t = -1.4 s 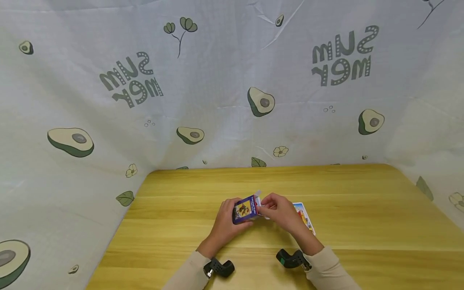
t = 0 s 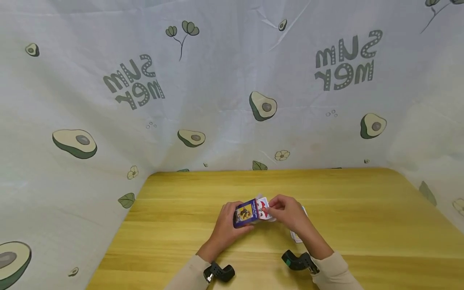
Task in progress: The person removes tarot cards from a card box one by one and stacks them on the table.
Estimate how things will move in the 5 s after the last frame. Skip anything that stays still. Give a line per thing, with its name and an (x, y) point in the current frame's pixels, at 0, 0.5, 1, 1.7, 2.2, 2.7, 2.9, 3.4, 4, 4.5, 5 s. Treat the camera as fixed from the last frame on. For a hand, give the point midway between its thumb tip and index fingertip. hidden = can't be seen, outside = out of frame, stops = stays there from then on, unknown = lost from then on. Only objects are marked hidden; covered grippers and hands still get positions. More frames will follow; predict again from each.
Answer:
tarot card with blue and red figures: (262, 208) (266, 207) (271, 206) (284, 202) (292, 200) (302, 203) (307, 206) (309, 211) (304, 216) (303, 220) (302, 221)
right hand: (277, 210) (284, 207) (293, 203) (309, 198) (317, 195) (319, 191) (319, 189) (319, 195) (315, 202) (313, 206) (312, 207)

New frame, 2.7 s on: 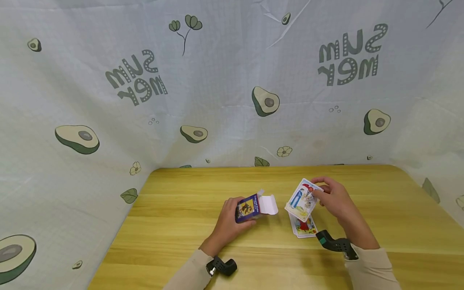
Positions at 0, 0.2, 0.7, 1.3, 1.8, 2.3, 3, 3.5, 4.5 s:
tarot card with blue and red figures: (304, 200) (309, 203) (311, 207) (306, 213) (305, 216) (304, 217) (302, 217) (302, 218) (298, 215)
right hand: (321, 187) (321, 186) (321, 191) (317, 199) (315, 202) (314, 203) (316, 206) (315, 207) (305, 216)

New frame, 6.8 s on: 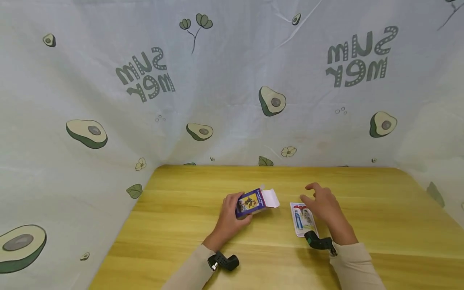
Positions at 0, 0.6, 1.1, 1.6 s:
right hand: (314, 194) (320, 193) stops

